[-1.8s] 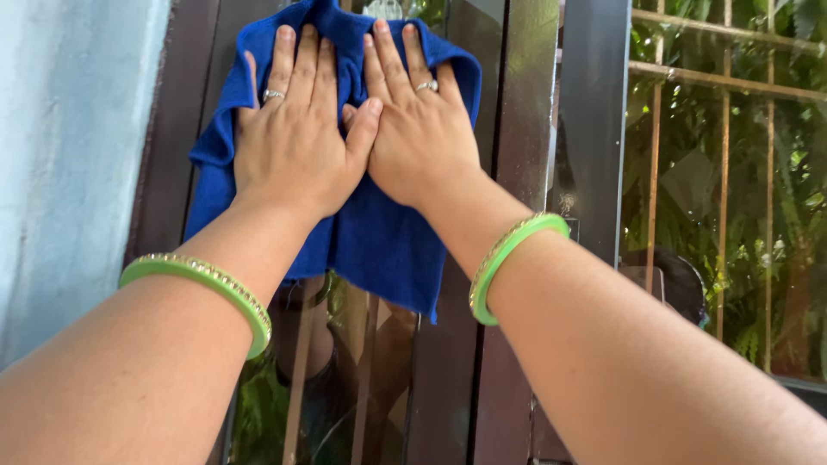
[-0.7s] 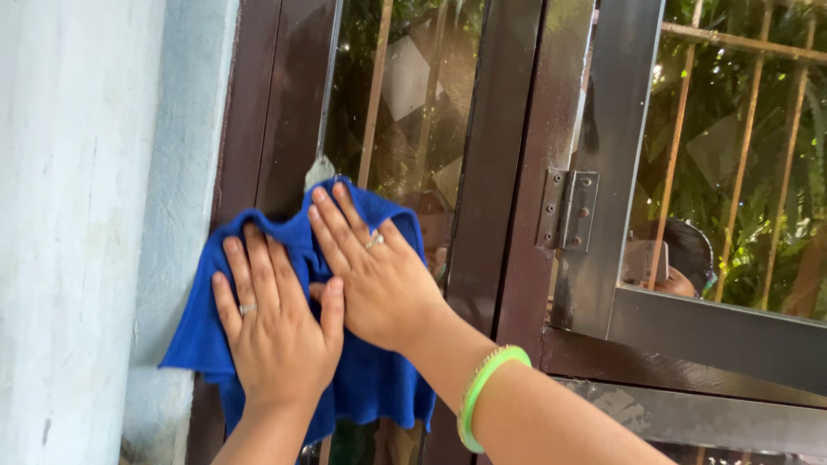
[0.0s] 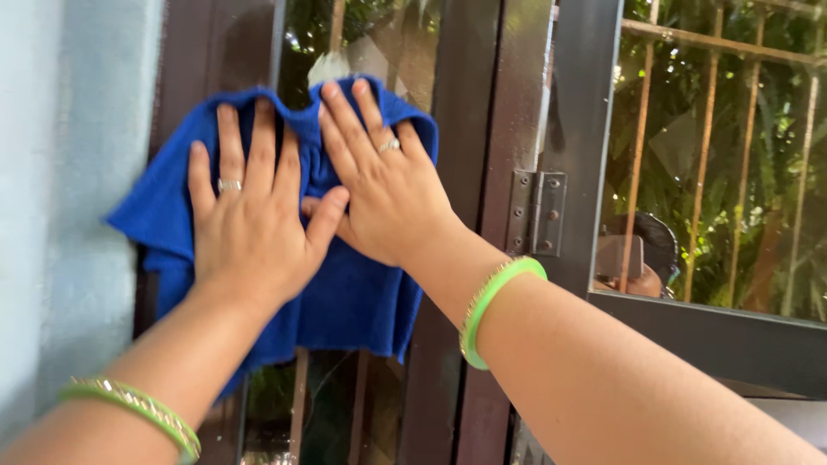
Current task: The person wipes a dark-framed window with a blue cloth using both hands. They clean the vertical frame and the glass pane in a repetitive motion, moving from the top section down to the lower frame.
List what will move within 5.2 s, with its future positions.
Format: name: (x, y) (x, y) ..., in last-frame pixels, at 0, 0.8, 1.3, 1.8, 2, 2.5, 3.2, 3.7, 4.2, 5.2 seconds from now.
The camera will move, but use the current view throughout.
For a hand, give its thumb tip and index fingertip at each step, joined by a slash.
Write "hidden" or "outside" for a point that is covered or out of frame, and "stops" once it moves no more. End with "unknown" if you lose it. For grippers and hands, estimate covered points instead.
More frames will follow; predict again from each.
blue cloth: (295, 226) (337, 288) (284, 338) (348, 304) (369, 341) (471, 317) (468, 156) (462, 220) (459, 324) (457, 378)
left hand: (341, 193)/(290, 120) (381, 283)/(367, 195) (330, 321)/(264, 260) (387, 276)/(325, 237) (408, 316)/(366, 268) (524, 295)/(488, 225) (532, 116)/(518, 55) (518, 186)/(498, 126) (507, 302)/(485, 240) (513, 395)/(485, 318)
right hand: (311, 201)/(329, 105) (352, 265)/(399, 191) (301, 330)/(293, 238) (385, 267)/(370, 182) (413, 305)/(396, 220) (517, 298)/(515, 202) (519, 115)/(545, 38) (512, 184)/(536, 105) (508, 291)/(520, 207) (473, 378)/(515, 317)

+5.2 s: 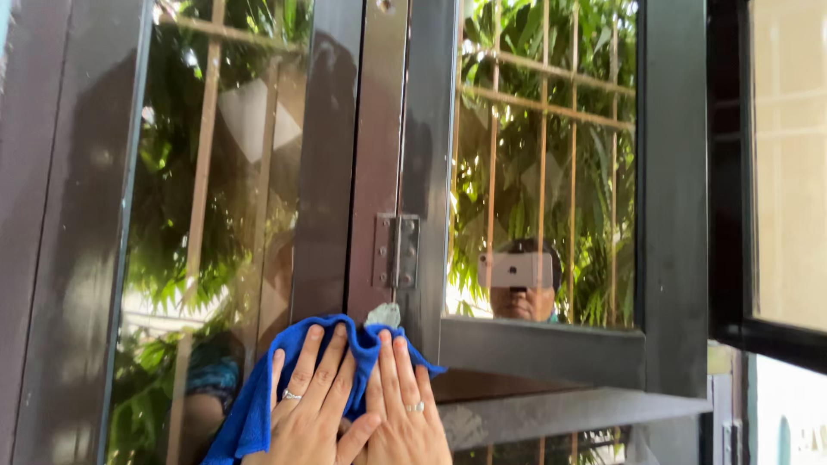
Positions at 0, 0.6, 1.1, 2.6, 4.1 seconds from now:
blue cloth: (323, 407) (330, 458) (381, 424) (559, 325) (519, 273)
hinged dark-framed window sash: (543, 155) (543, 155) (543, 155) (559, 167) (511, 179)
left hand: (372, 416)/(349, 349) (373, 460)/(351, 391) (427, 373)/(399, 310) (560, 296)/(536, 247) (526, 257)/(516, 202)
right hand: (342, 405)/(379, 345) (364, 449)/(380, 384) (430, 365)/(432, 356) (558, 309)/(581, 252) (530, 224)/(542, 211)

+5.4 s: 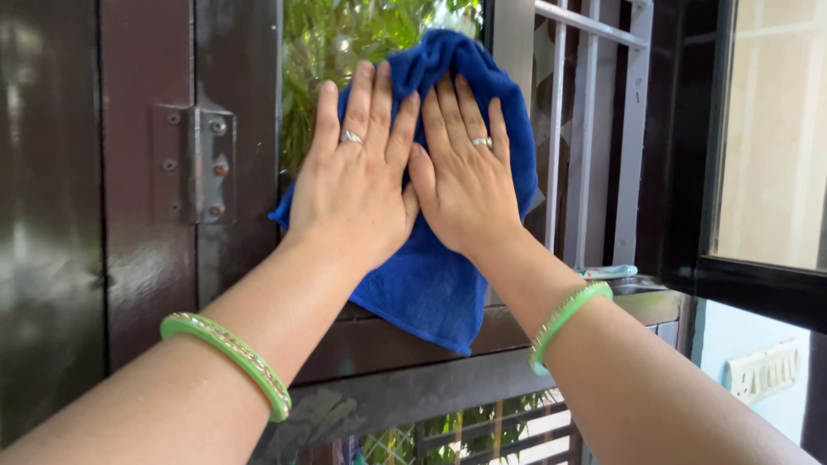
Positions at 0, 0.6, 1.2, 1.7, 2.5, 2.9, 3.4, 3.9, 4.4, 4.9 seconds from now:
blue cloth: (420, 194) (309, 287) (345, 299) (416, 299) (330, 327) (266, 370) (232, 354) (228, 401) (233, 436) (326, 348)
left hand: (418, 178)/(408, 91) (315, 276)/(286, 178) (350, 287)/(324, 196) (426, 292)/(404, 208) (333, 327)/(314, 234) (263, 388)/(223, 300) (246, 356)/(191, 260) (256, 403)/(197, 309) (266, 423)/(193, 331) (337, 318)/(295, 266)
right hand: (417, 153)/(429, 90) (291, 255)/(318, 162) (337, 264)/(353, 183) (417, 272)/(428, 201) (321, 303)/(336, 217) (239, 370)/(253, 279) (195, 344)/(171, 273) (200, 405)/(180, 335) (219, 436)/(197, 361) (334, 315)/(338, 256)

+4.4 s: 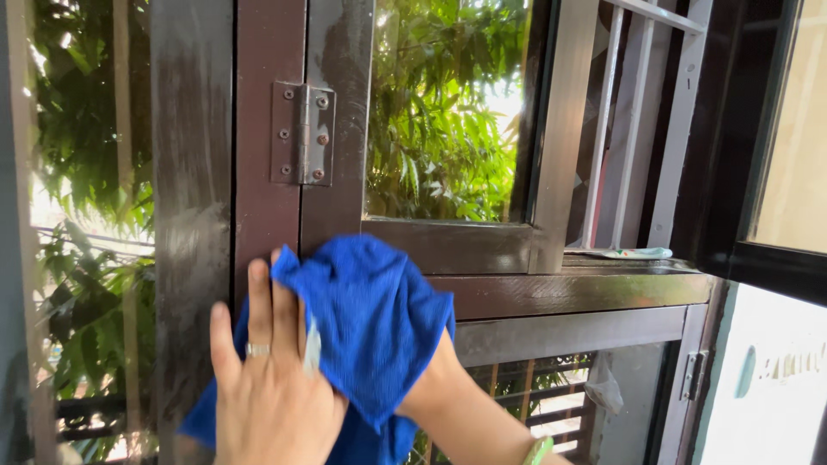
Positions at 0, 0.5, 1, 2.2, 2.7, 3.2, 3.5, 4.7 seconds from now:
blue cloth: (339, 355) (405, 294) (476, 300) (327, 339) (278, 212) (330, 52) (378, 44) (486, 188)
left hand: (359, 350)/(306, 271) (417, 270)/(381, 225) (490, 275)/(465, 226) (331, 339)/(300, 281) (277, 231)/(223, 134) (332, 22)/outside (389, 4)/outside (493, 162)/(482, 105)
right hand: (328, 354)/(312, 295) (409, 269)/(415, 218) (482, 271)/(489, 225) (316, 325)/(316, 267) (258, 218)/(212, 159) (325, 21)/(330, 4) outside (493, 160)/(517, 101)

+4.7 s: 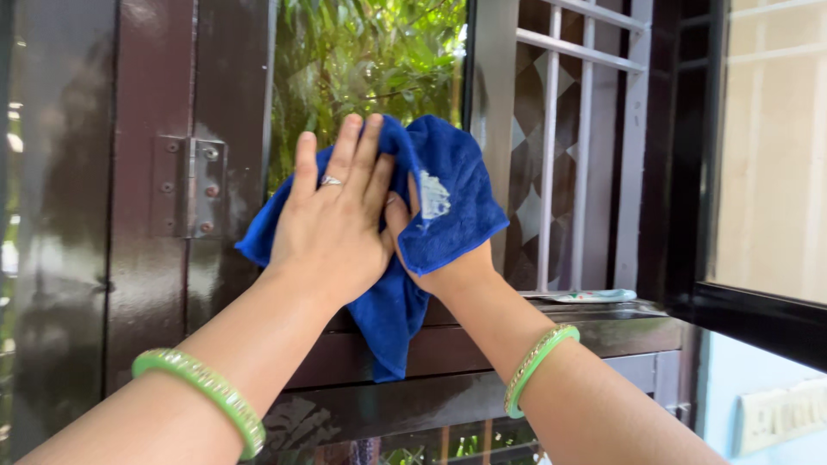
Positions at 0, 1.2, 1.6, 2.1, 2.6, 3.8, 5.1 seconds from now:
blue cloth: (388, 232) (430, 151) (431, 175) (430, 235) (416, 298) (414, 355) (449, 381)
left hand: (394, 205)/(383, 148) (424, 125)/(408, 65) (418, 155)/(400, 92) (420, 220)/(390, 154) (400, 296)/(366, 234) (386, 365)/(412, 307) (453, 410)/(439, 344)
right hand: (392, 203)/(408, 143) (422, 111)/(433, 75) (416, 138)/(431, 95) (417, 211)/(425, 178) (403, 284)/(401, 241) (426, 312)/(433, 284) (453, 362)/(451, 321)

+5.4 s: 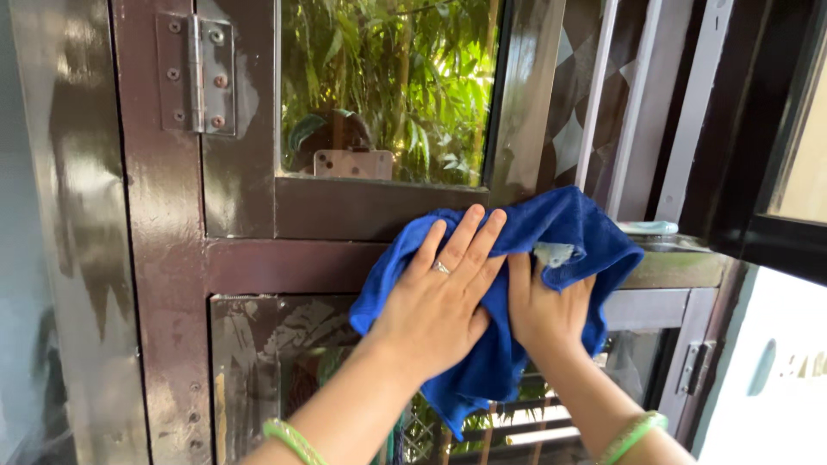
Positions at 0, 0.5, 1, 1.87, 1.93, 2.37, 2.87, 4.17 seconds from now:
blue cloth: (498, 294) (434, 293) (281, 287) (133, 143) (124, 127) outside (158, 59) (65, 356)
left hand: (486, 310)/(500, 244) (417, 317)/(433, 243) (282, 332)/(255, 250) (160, 175)/(29, 60) (155, 162)/(24, 41) outside (122, 48)/outside (33, 364)/(37, 286)
right hand: (515, 250)/(529, 224) (453, 244)/(468, 229) (269, 250)/(276, 211) (79, 96)/(71, 60) (67, 81)/(49, 41) outside outside (57, 331)/(91, 291)

